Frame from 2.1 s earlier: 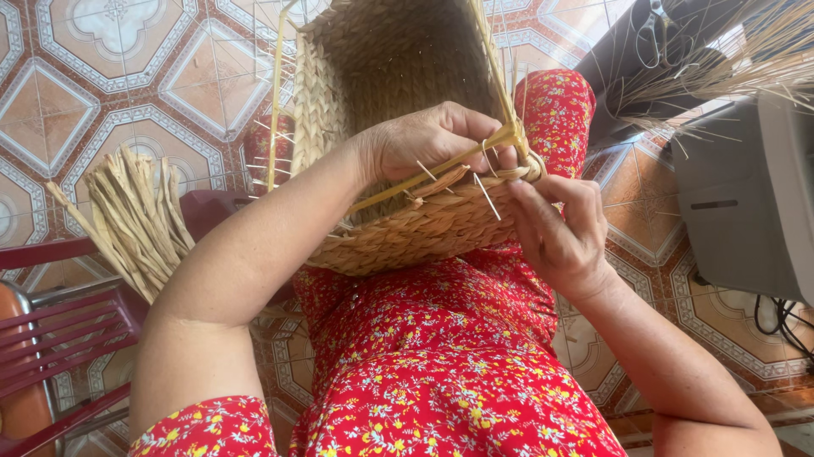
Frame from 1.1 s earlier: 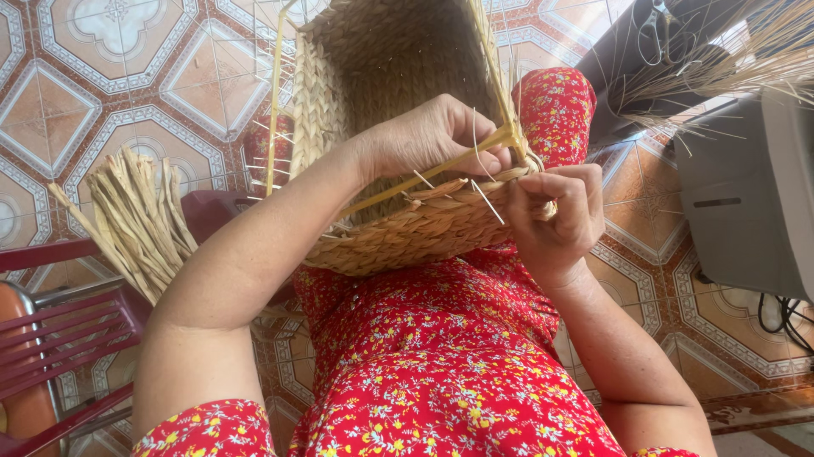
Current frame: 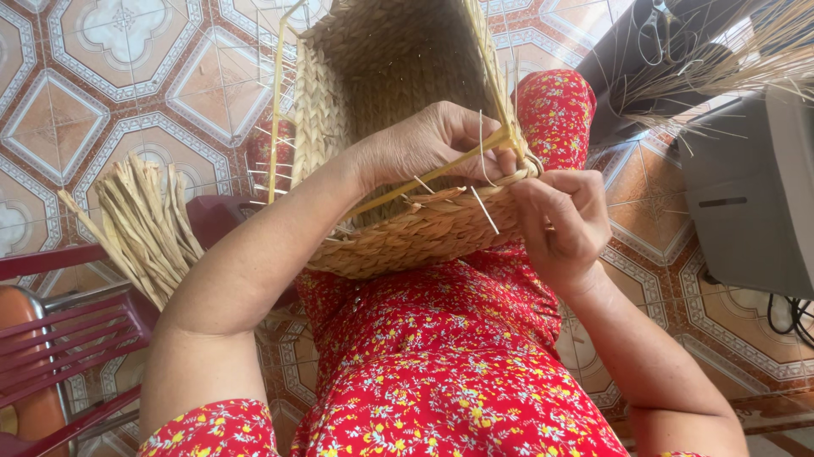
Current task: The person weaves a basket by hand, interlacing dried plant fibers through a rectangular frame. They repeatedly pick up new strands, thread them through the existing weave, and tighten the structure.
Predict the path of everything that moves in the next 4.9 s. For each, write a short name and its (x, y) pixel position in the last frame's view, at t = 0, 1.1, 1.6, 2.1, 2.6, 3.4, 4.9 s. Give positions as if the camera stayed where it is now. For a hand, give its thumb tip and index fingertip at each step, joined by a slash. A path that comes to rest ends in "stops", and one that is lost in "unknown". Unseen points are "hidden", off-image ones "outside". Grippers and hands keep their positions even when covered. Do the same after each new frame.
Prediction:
left hand: (501, 174)/(516, 167) (504, 175)/(516, 165) (507, 172)/(508, 165) (502, 164)/(506, 162) (511, 188)/(507, 170) (512, 170)/(522, 159) (504, 174)/(522, 160)
right hand: (520, 189)/(526, 182) (521, 179)/(544, 178) (521, 176)/(549, 170) (523, 184)/(540, 176) (542, 183)/(555, 181) (522, 182)/(522, 179) (528, 178)/(539, 186)

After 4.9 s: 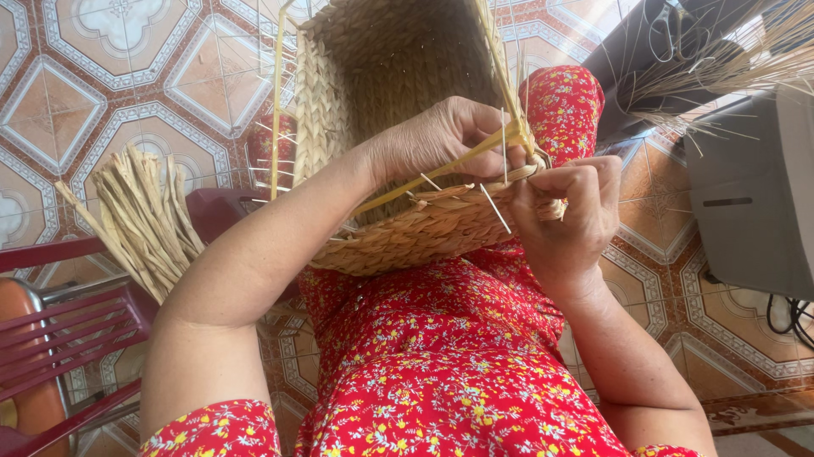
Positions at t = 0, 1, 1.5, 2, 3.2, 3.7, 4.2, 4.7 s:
left hand: (507, 172)/(526, 158) (502, 162)/(503, 160) (507, 168)/(520, 157) (492, 147)/(490, 144) (182, 135)/(205, 128) (250, 193)/(260, 147) (271, 193)/(251, 150) (262, 181)/(251, 145)
right hand: (531, 177)/(542, 185) (516, 181)/(551, 153) (525, 173)/(540, 174) (514, 186)/(567, 161) (540, 158)/(552, 118) (560, 175)/(563, 141) (577, 176)/(579, 145) (534, 144)/(535, 133)

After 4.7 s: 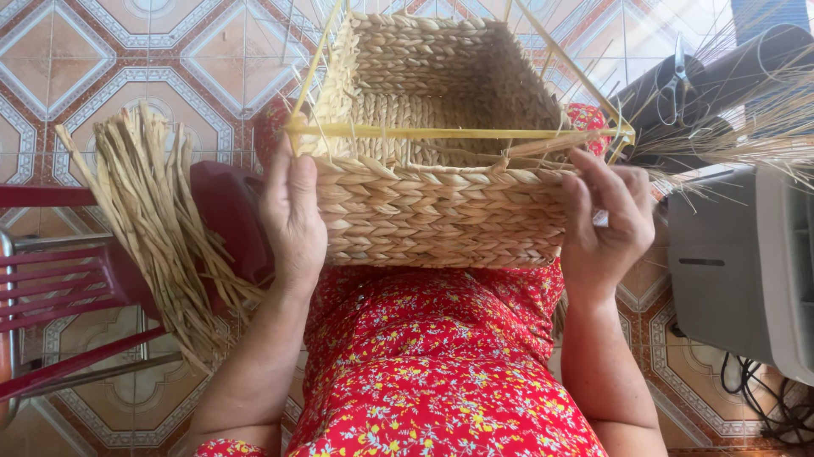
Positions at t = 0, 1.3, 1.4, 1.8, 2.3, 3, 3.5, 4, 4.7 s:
woven basket with rectangular frame: (443, 140) (435, 141) (435, 141) (429, 155) (485, 132) (469, 125) (457, 143) (457, 143) (468, 162)
dried plant fiber strand: hidden hidden hidden hidden hidden (108, 192) (289, 218) (633, 330) (663, 266)
left hand: (303, 161)/(296, 122) (507, 169)/(498, 163) (506, 170)/(498, 164) (418, 204)/(418, 179) (184, 226)/(177, 220) (142, 235)/(141, 227) (309, 295)/(339, 284) (519, 311)/(531, 296) (534, 216)/(542, 195)
right hand: (580, 176)/(584, 166) (573, 173)/(581, 174) (574, 185)/(579, 194) (592, 209)/(585, 198) (642, 197)/(636, 199) (635, 196)/(622, 188) (434, 303)/(430, 219) (681, 308)/(667, 277) (739, 325)/(750, 304)

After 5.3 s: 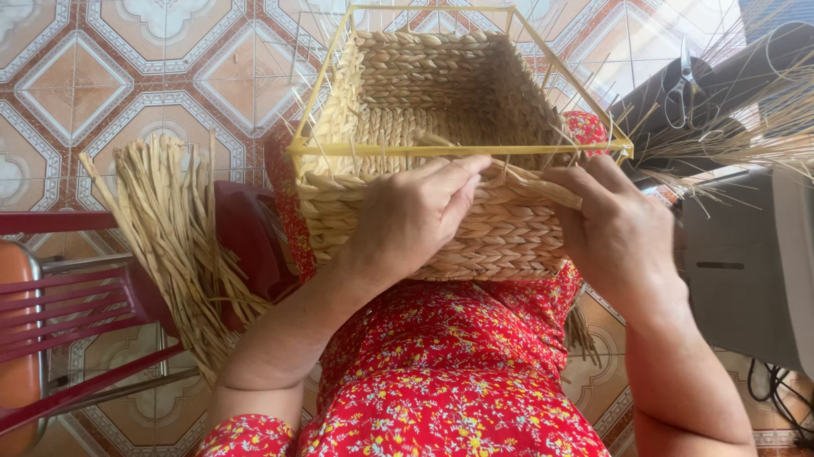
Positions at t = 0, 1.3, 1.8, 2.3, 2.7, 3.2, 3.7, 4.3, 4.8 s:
dried plant fiber strand: (547, 190) (539, 185) (577, 185) (534, 193) (528, 194) (563, 195) (584, 197) (603, 198) (679, 228)
left hand: (480, 182)/(493, 160) (519, 267)/(512, 259) (513, 197)/(534, 172) (510, 176)/(520, 174) (504, 194)/(519, 170) (539, 191)/(556, 177) (528, 179)/(541, 165) (550, 194)/(549, 173) (538, 177)/(547, 175)
right hand: (557, 194)/(551, 180) (540, 237)/(568, 185) (540, 225)/(552, 206) (567, 201)/(571, 162) (539, 201)/(542, 184) (561, 212)/(579, 192) (578, 206)/(595, 198) (629, 207)/(620, 203) (565, 189)/(573, 182)

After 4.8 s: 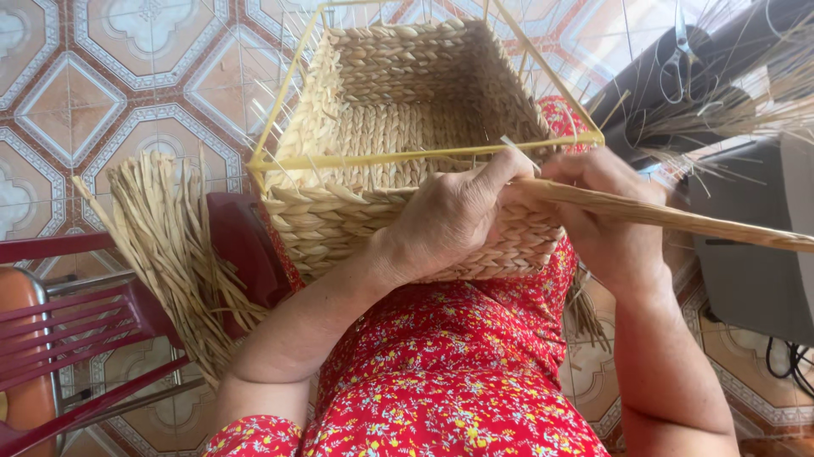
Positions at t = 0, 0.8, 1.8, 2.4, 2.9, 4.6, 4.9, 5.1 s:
dried plant fiber strand: (661, 216) (547, 226) (588, 160) (579, 160) (595, 249) (272, 316) stops
dried plant fiber strand: hidden hidden hidden hidden hidden hidden (211, 182) (156, 191)
left hand: (513, 172)/(520, 170) (538, 179)/(547, 164) (548, 182)/(535, 171) (550, 175)/(537, 158) (562, 158)/(567, 141) (208, 239)/(202, 239) (193, 230)/(196, 233) (183, 248)/(195, 239)
right hand: (547, 180)/(554, 172) (620, 188)/(630, 165) (616, 175)/(634, 164) (565, 202)/(585, 183) (591, 175)/(612, 174) unknown

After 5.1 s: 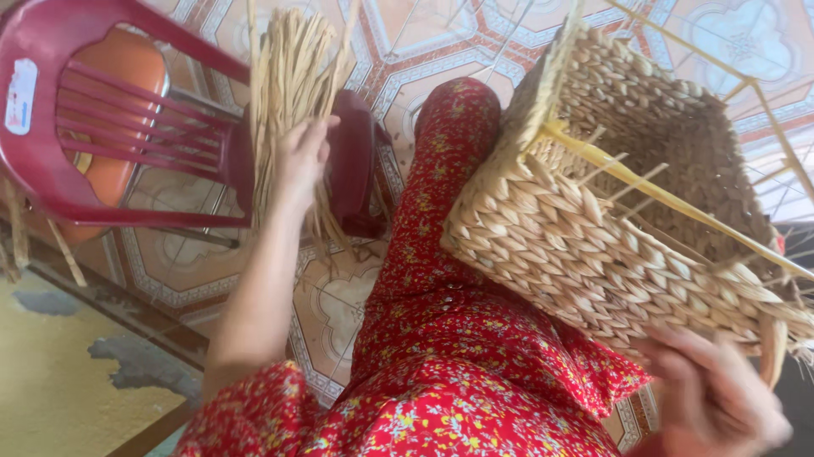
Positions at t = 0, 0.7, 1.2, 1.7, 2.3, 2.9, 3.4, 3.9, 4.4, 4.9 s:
woven basket with rectangular frame: (617, 203) (720, 235) (720, 235) (728, 233) (738, 235) (739, 231) (740, 238) (719, 238) (678, 228) (694, 229)
dried plant fiber strand: (772, 349) hidden hidden outside outside outside outside outside outside outside
dried plant fiber strand: (341, 63) (740, 296) (721, 424) outside outside outside outside outside (773, 435) outside
left hand: (324, 131)/(337, 130) (568, 362)/(574, 349) (604, 428)/(613, 412) (805, 341)/outside (776, 348)/(804, 349) outside outside (803, 379)/outside (777, 337)/(780, 322) outside
right hand: (672, 345)/(664, 332) (810, 375)/(812, 349) (803, 402)/(770, 345) outside (788, 364)/outside (745, 398)/(779, 395) outside (803, 367)/outside (803, 333)/outside (787, 317)/(808, 326)

